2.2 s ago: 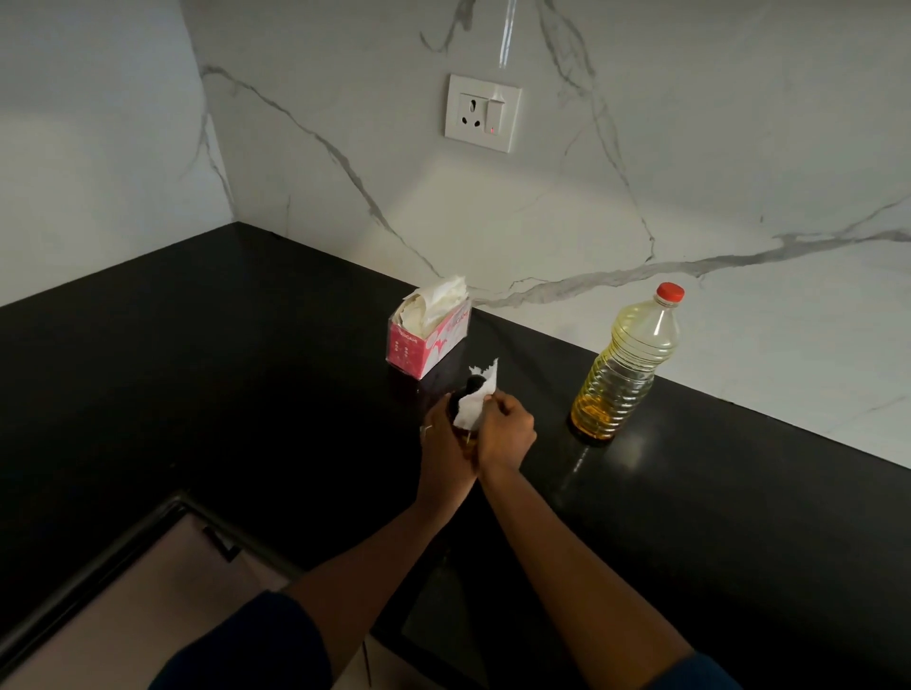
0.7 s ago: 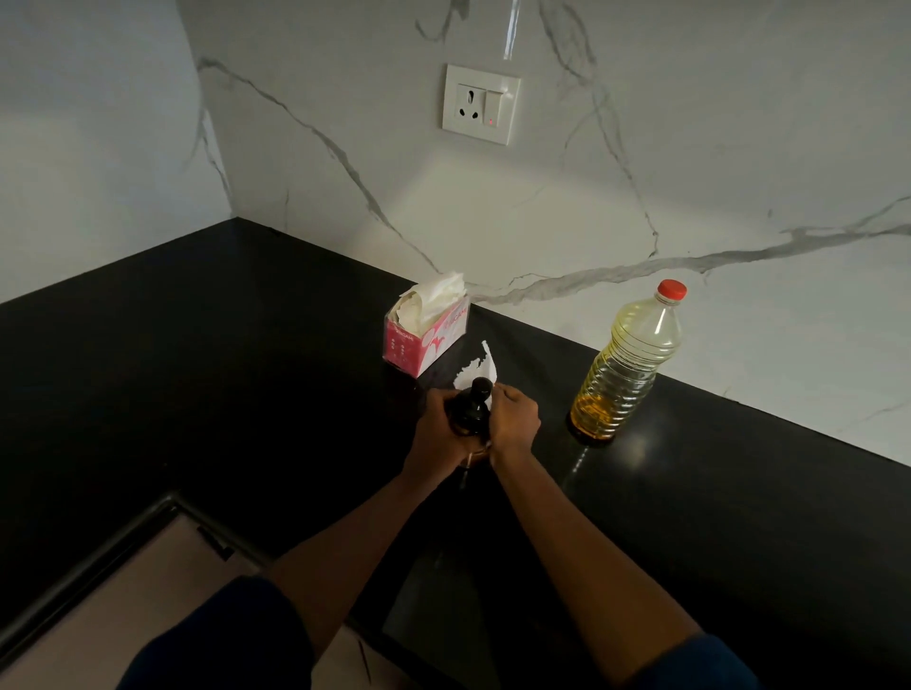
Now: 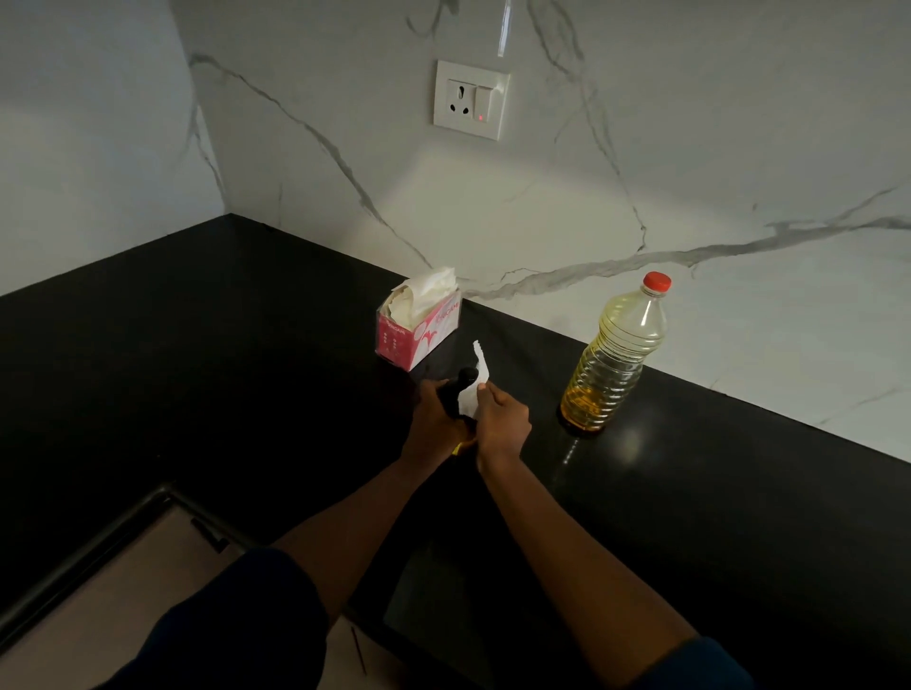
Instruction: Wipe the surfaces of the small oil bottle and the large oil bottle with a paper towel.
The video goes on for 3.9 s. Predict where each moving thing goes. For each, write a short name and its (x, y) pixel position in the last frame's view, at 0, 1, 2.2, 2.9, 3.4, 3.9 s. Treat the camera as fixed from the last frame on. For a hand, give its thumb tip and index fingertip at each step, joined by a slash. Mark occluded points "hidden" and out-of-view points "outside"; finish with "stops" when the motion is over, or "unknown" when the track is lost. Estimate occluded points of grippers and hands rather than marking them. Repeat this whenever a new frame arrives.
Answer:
white paper towel: (474, 384) (465, 386) (484, 380) (486, 376) stops
small oil bottle with black cap: (457, 403) (452, 388) (457, 393) (465, 393) stops
left hand: (479, 419)/(442, 388) (470, 408)/(450, 369) (481, 415)/(447, 378) (481, 396)/(459, 376) (489, 406)/(462, 357) (503, 405)/(462, 362)
right hand: (484, 387)/(484, 384) (474, 393)/(484, 387) (487, 390)/(495, 387) (495, 382)/(494, 375) (499, 388)/(506, 381) (494, 390)/(501, 380)

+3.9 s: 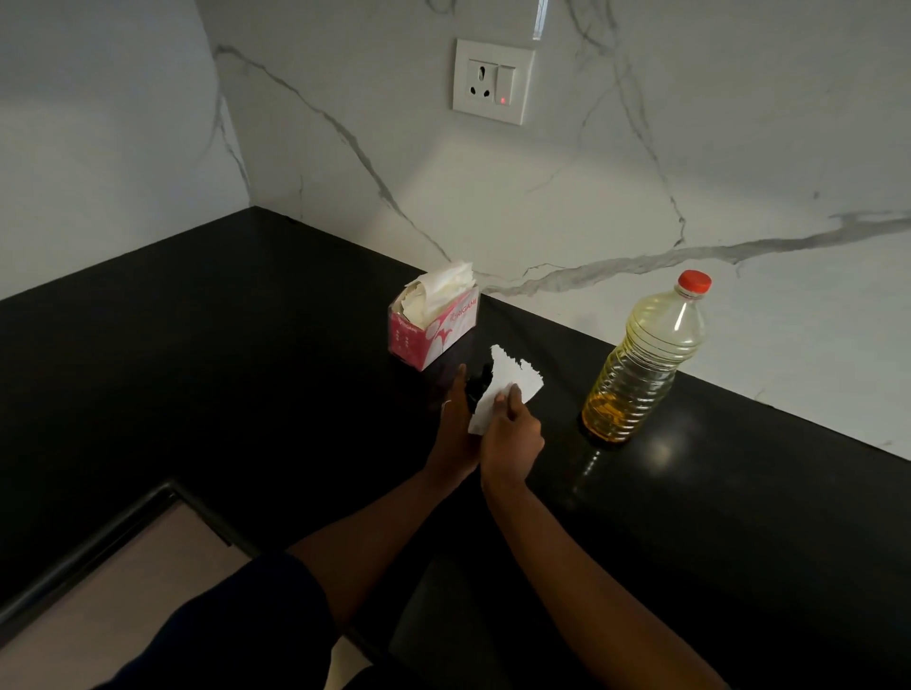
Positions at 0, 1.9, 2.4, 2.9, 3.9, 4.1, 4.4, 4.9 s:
white paper towel: (505, 381) (494, 382) (511, 383) (506, 407) (500, 402) (502, 416) (501, 394) (493, 410)
small oil bottle with black cap: (478, 391) (477, 398) (484, 404) (484, 402) (480, 404) (479, 410) (478, 394) (477, 396)
left hand: (514, 412)/(474, 364) (491, 413)/(467, 372) (490, 393)/(485, 360) (490, 378)/(482, 364) (487, 391)/(481, 373) (492, 394)/(484, 376) (493, 383)/(484, 355) (487, 384)/(482, 366)
right hand: (506, 395)/(515, 385) (507, 388)/(507, 378) (508, 414)/(512, 401) (504, 433)/(489, 417) (502, 415)/(499, 392) (503, 433)/(490, 420) (497, 415)/(507, 398) (498, 421)/(500, 408)

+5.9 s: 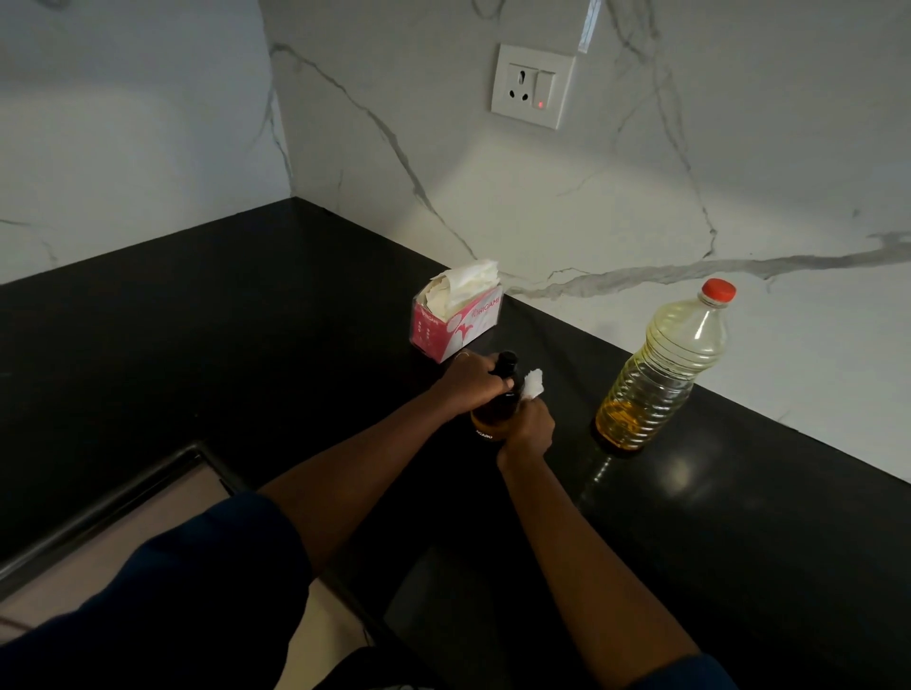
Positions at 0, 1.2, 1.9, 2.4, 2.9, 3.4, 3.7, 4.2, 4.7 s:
white paper towel: (531, 386) (525, 372) (520, 384) (521, 393) (523, 383) (517, 411) (525, 399) (522, 389) (525, 382)
right hand: (521, 403)/(506, 396) (523, 390)/(512, 383) (518, 395)/(505, 387) (518, 405)/(504, 400) (518, 401)/(514, 389) (515, 431)/(509, 414) (528, 423)/(518, 401) (521, 411)/(528, 390) (516, 403)/(527, 383)

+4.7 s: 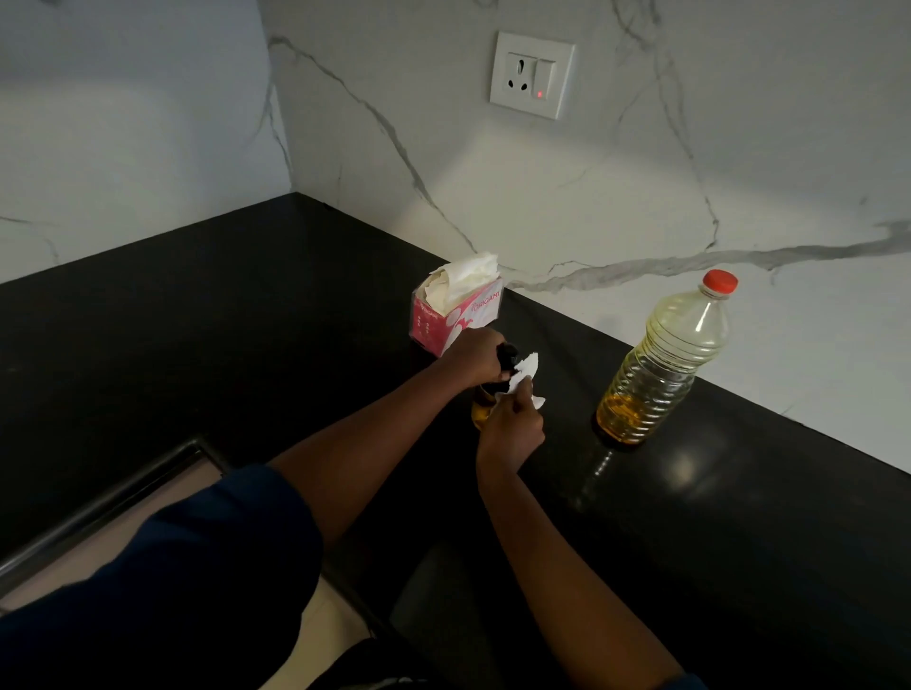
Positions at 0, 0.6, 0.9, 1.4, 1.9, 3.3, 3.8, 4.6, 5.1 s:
white paper towel: (524, 376) (516, 363) (518, 368) (525, 360) (529, 360) (525, 376) (520, 376) (515, 386) (523, 408)
left hand: (511, 370)/(503, 345) (497, 361)/(489, 348) (491, 355)/(484, 348) (506, 360)/(489, 350) (508, 365)/(487, 350) (506, 369)/(499, 345) (502, 362)/(489, 354) (499, 366)/(476, 351) (486, 362)/(474, 347)
right hand: (515, 397)/(526, 377) (516, 373)/(519, 362) (509, 380)/(515, 366) (526, 372)/(528, 364) (534, 375)/(515, 384) (522, 403)/(529, 376) (513, 404)/(530, 372) (515, 409)/(523, 373) (532, 422)/(528, 399)

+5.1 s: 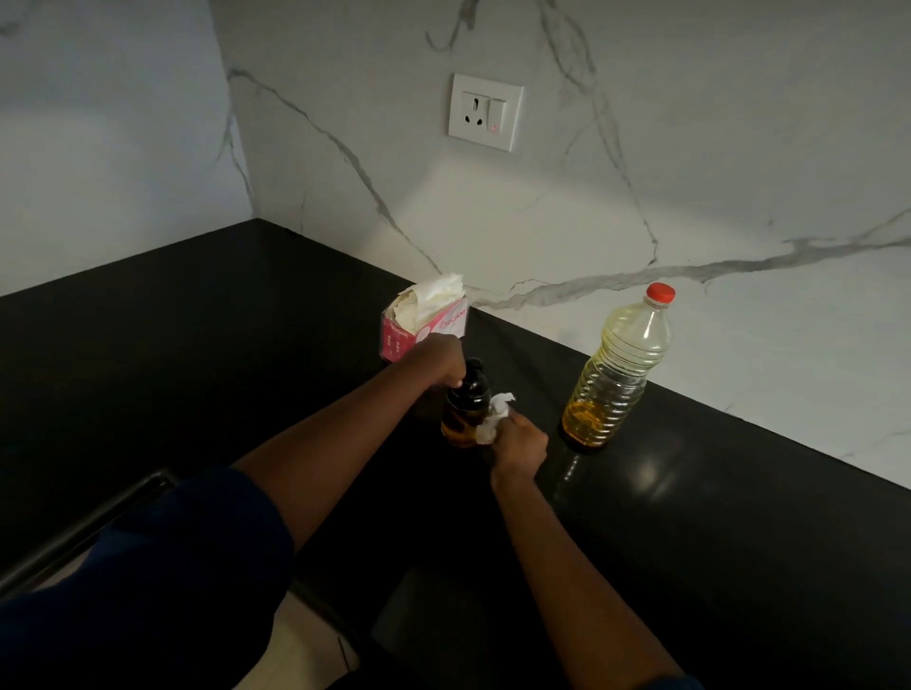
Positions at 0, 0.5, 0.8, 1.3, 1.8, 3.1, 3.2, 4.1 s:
white paper towel: (494, 418) (553, 377) (635, 347) (648, 326) (660, 306) hidden hidden (680, 348)
small oil bottle with black cap: (465, 407) (470, 380) stops
left hand: (457, 375)/(444, 362) (500, 340)/(499, 328) (555, 317)/(556, 295) (652, 348)/(654, 299) (656, 316)/(652, 309) (667, 358)/(653, 310) (666, 359)/(655, 310) (652, 357)/(642, 304)
right hand: (503, 431)/(497, 410) (555, 397)/(558, 371) (653, 338)/(654, 325) (680, 317)/(681, 303) (657, 313)/(665, 305) (681, 337)/(677, 319) (686, 332)/(676, 314) (677, 336)/(695, 325)

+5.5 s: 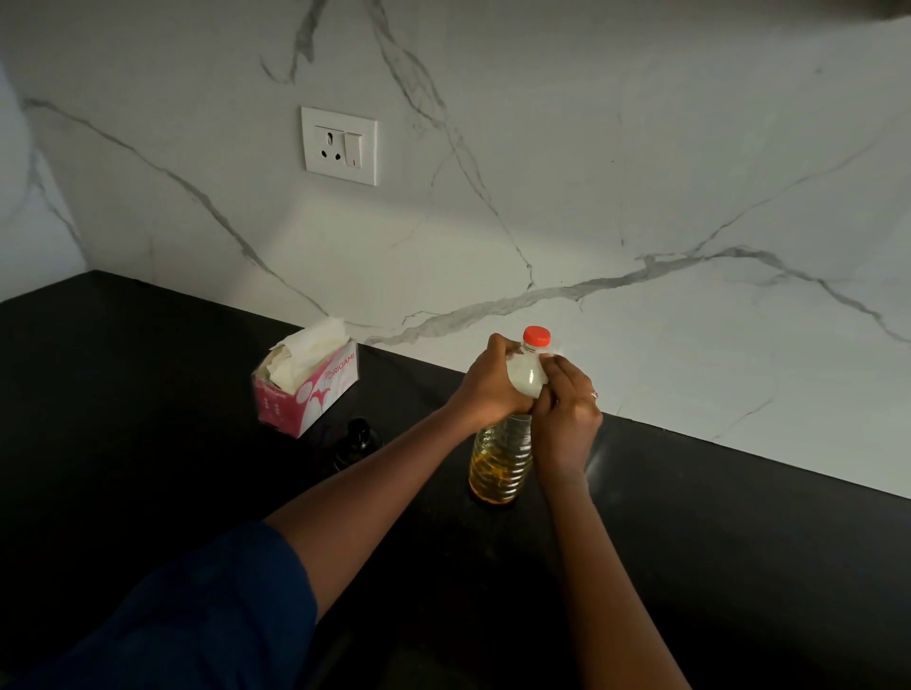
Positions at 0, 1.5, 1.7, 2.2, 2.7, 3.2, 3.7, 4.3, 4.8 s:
white paper towel: (549, 361) (551, 368) (542, 363) (534, 369) (563, 394) (563, 383) (562, 381) (547, 412) (558, 404)
left hand: (541, 402)/(515, 345) (527, 413)/(517, 353) (525, 407)/(510, 356) (539, 396)/(522, 346) (544, 395)/(530, 351) (539, 370)/(528, 344) (550, 374)/(523, 350) (544, 351)/(535, 345) (547, 365)/(534, 352)
right hand: (546, 382)/(544, 359) (528, 398)/(530, 376) (525, 392)/(530, 371) (536, 403)/(531, 377) (563, 420)/(578, 383) (560, 412)/(571, 373) (554, 414)/(566, 377) (514, 433)/(531, 388) (540, 437)/(566, 398)

